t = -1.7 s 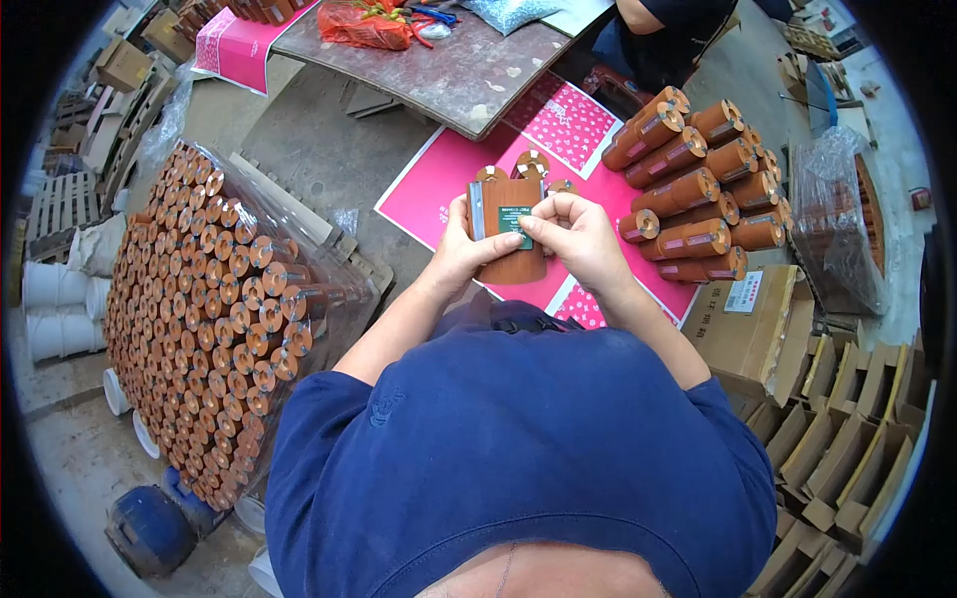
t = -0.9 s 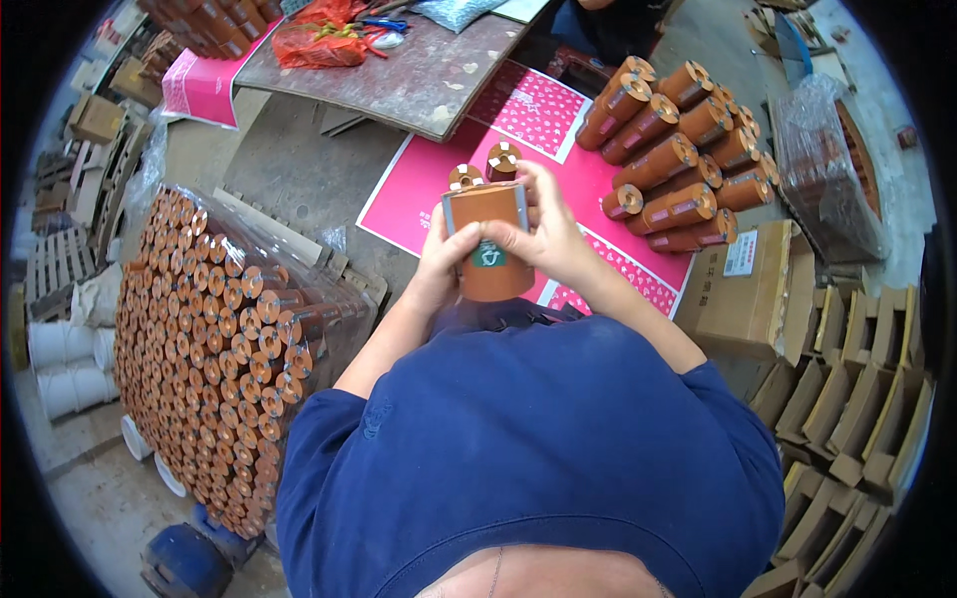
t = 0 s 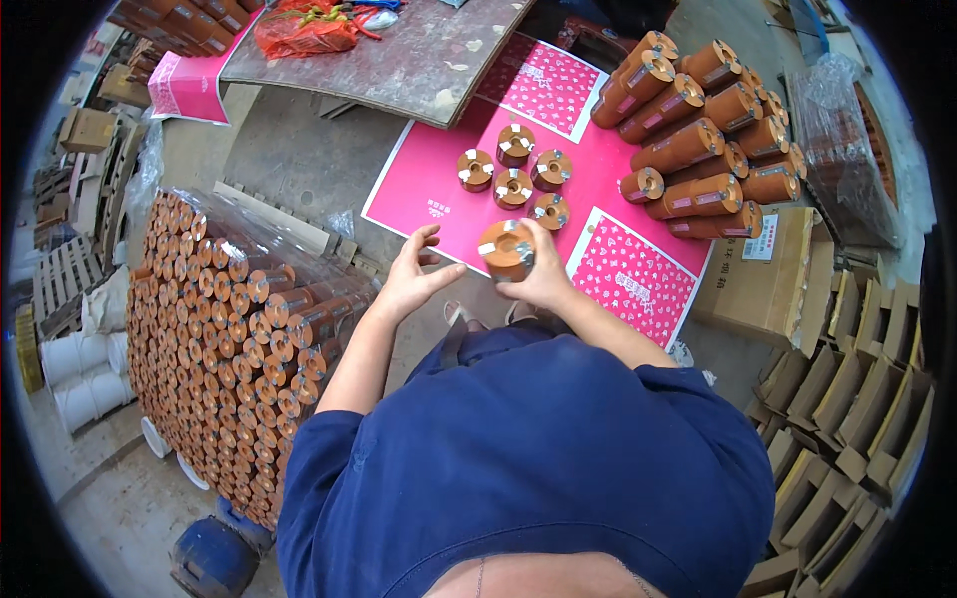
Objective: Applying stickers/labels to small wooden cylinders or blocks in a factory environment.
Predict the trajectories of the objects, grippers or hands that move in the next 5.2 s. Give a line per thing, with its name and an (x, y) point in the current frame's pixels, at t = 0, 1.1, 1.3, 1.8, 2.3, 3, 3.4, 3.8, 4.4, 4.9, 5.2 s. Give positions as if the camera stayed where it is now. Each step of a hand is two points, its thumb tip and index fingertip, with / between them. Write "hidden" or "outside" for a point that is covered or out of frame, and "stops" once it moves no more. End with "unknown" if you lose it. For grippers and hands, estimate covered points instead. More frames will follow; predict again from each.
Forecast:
wooden cylinder with green label: (507, 250) (577, 207) (577, 202) (585, 209) (588, 203) hidden hidden hidden hidden hidden hidden
bunch of three wooden cylinders: (501, 167) (499, 165) (496, 166) (489, 180) (459, 248) (436, 305) (417, 491) (514, 544) (474, 579) outside outside
bunch of three wooden cylinders: (550, 190) (550, 190) (550, 190) (561, 195) (563, 194) (568, 203) (558, 207) (393, 364) (315, 559) (275, 570) (255, 557)
left hand: (464, 270)/(435, 228) (502, 193)/(505, 151) (498, 187)/(502, 159) (488, 201)/(490, 174) (458, 283)/(452, 245) (453, 315)/(443, 282) (438, 472)/(404, 475) (518, 531)/(507, 544) (481, 574)/(485, 583) outside outside
right hand: (502, 282)/(528, 218) (574, 228)/(591, 196) (573, 225)/(578, 195) (550, 226)/(546, 181) (559, 203)/(552, 183) (567, 215)/(568, 180) (558, 226)/(551, 194) (420, 366)/(387, 349) (315, 546)/(293, 552) (279, 563)/(261, 562) (261, 556)/(243, 549)

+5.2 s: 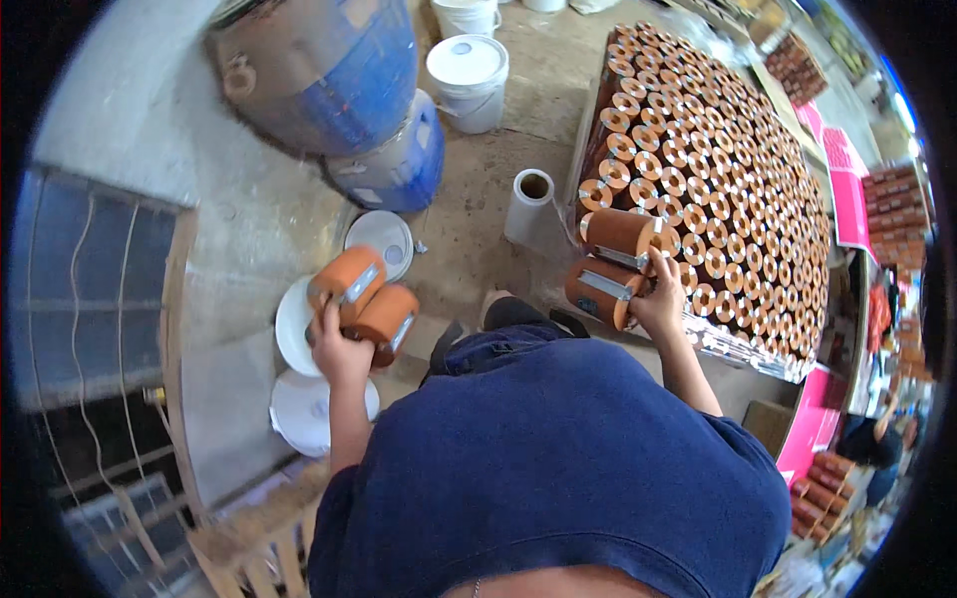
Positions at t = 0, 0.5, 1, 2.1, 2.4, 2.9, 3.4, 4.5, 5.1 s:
bunch of three wooden cylinders: (362, 303) (498, 78) (523, 23) outside outside outside outside outside outside
bunch of three wooden cylinders: (618, 266) (631, 185) (640, 147) (640, 9) outside (609, 8) (612, 28) (613, 29) (621, 33)
left hand: (358, 334)/(334, 298) (482, 89)/(491, 59) (519, 26)/(525, 14) outside outside outside outside outside outside
right hand: (633, 290)/(650, 250) (636, 215)/(668, 198) (625, 156)/(665, 173) (635, 12)/(660, 18) outside/(643, 6) (596, 4)/(613, 17) (606, 24)/(614, 38) (606, 30)/(621, 41) (599, 23)/(600, 32)

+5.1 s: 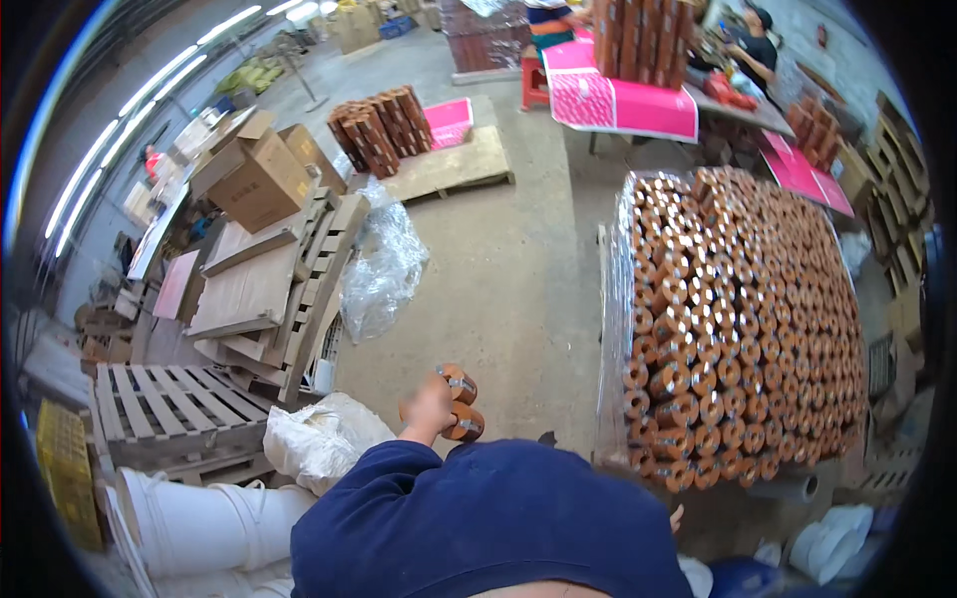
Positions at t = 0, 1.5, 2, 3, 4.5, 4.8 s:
bunch of three wooden cylinders: (449, 404) (573, 251) (595, 258) (606, 287) (597, 300) (590, 296)
bunch of three wooden cylinders: (668, 475) (663, 443) stops
left hand: (453, 420)/(442, 388) (563, 243)/(588, 234) (586, 249)/(613, 243) (599, 279)/(625, 282) (587, 299)/(610, 306) (579, 294)/(603, 300)
right hand: (660, 506)/(685, 502) (652, 436)/(679, 461) (633, 450)/(657, 479) (639, 450)/(655, 488) (627, 387)/(622, 387) (623, 388)/(615, 384)

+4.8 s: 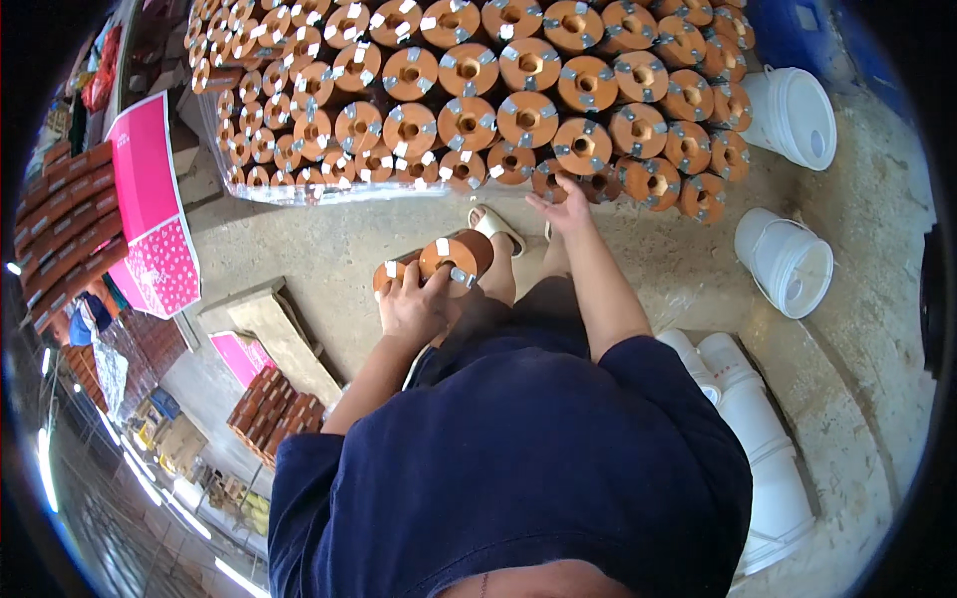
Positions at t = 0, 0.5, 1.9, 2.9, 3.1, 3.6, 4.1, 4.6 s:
bunch of three wooden cylinders: (437, 271) (463, 257) (512, 183) (506, 176) (504, 176) (504, 172) (508, 174) (456, 127)
left hand: (445, 306)/(447, 267) (470, 295)/(486, 257) (536, 194)/(523, 172) (488, 179)/(463, 168) (487, 177)/(477, 164) (455, 182)/(469, 186) (481, 184)/(523, 190) (432, 236)/(467, 226)
right hand: (557, 176)/(545, 179) (554, 218)/(556, 215) (572, 213)/(565, 214) (569, 193)/(565, 183) (592, 189)/(580, 181) (631, 206)/(602, 202) (648, 195)/(602, 170) (568, 228)/(564, 232)

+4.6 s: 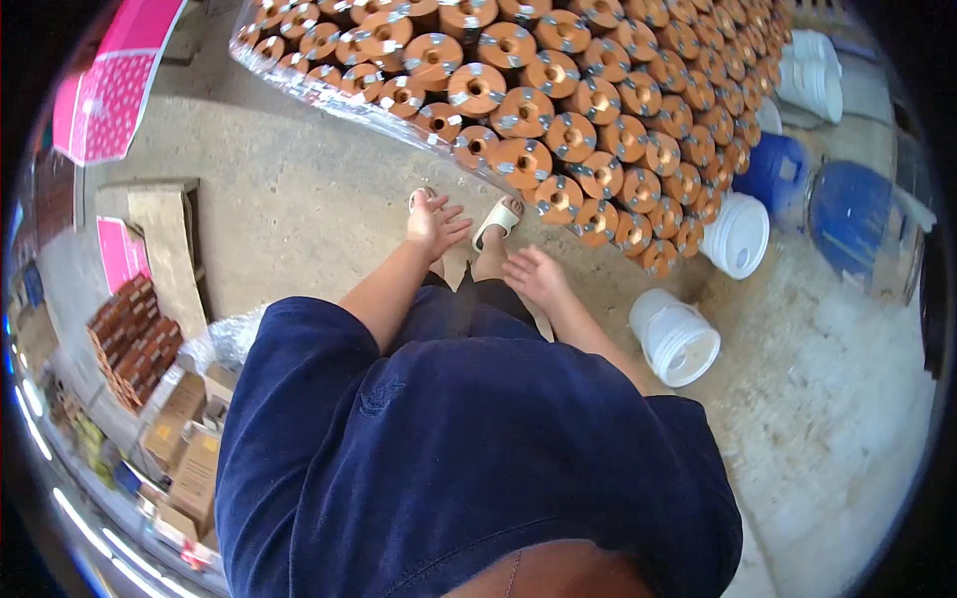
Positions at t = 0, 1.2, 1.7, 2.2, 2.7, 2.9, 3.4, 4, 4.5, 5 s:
bunch of three wooden cylinders: (523, 170) (523, 170) (523, 170) (523, 170) (523, 170) (509, 174) (495, 171) (493, 183) (496, 171) (496, 162)
bunch of three wooden cylinders: (646, 244) (646, 244) (646, 244) (646, 244) (646, 244) (642, 246) (621, 245) (618, 254) (610, 242) (596, 224)
left hand: (416, 192)/(445, 198) (485, 159)/(497, 134) (484, 169)/(492, 129) (479, 172)/(480, 133) (485, 164)/(502, 188) (495, 160)/(530, 171) (481, 188)/(508, 203) (515, 200)/(530, 187) (515, 190)/(534, 192) (539, 239)/(548, 247)
right hand: (542, 239)/(528, 241) (511, 186)/(545, 146) (521, 187)/(544, 144) (512, 187)/(541, 141) (576, 261)/(557, 260) (614, 257)/(592, 238) (617, 261)/(586, 248) (664, 263)/(642, 244) (658, 254)/(643, 233) (677, 242)/(651, 231)

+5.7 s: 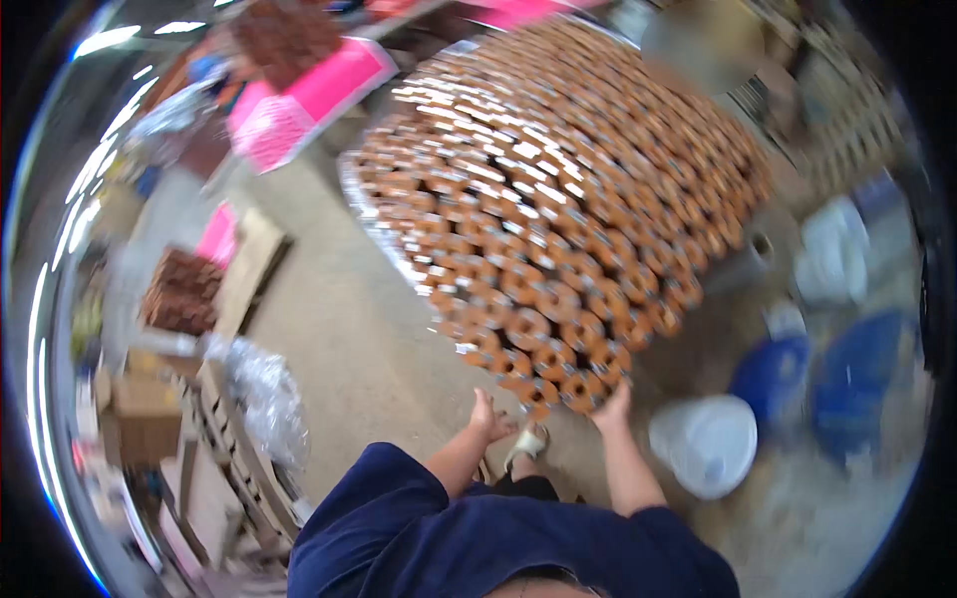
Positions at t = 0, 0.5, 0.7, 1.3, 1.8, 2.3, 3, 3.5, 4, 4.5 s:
bunch of three wooden cylinders: (571, 390) (611, 347) hidden hidden hidden hidden hidden hidden hidden hidden
left hand: (475, 384)/(491, 396) (332, 449)/(357, 445) (322, 475)/(347, 468) (383, 462)/(379, 457) (479, 426)/(475, 411) (656, 443)/(648, 425) (768, 274)/(756, 267) (818, 228)/(807, 223) (796, 170)/(784, 164) (764, 102)/(752, 101)
right hand: (629, 377)/(610, 370) (644, 384)/(638, 388) (628, 401)/(629, 400) (605, 522)/(615, 517) (594, 565)/(595, 570) (736, 465)/(738, 462) (782, 361)/(782, 362) (839, 229)/(837, 227) (841, 222)/(841, 223) (819, 181)/(820, 185)

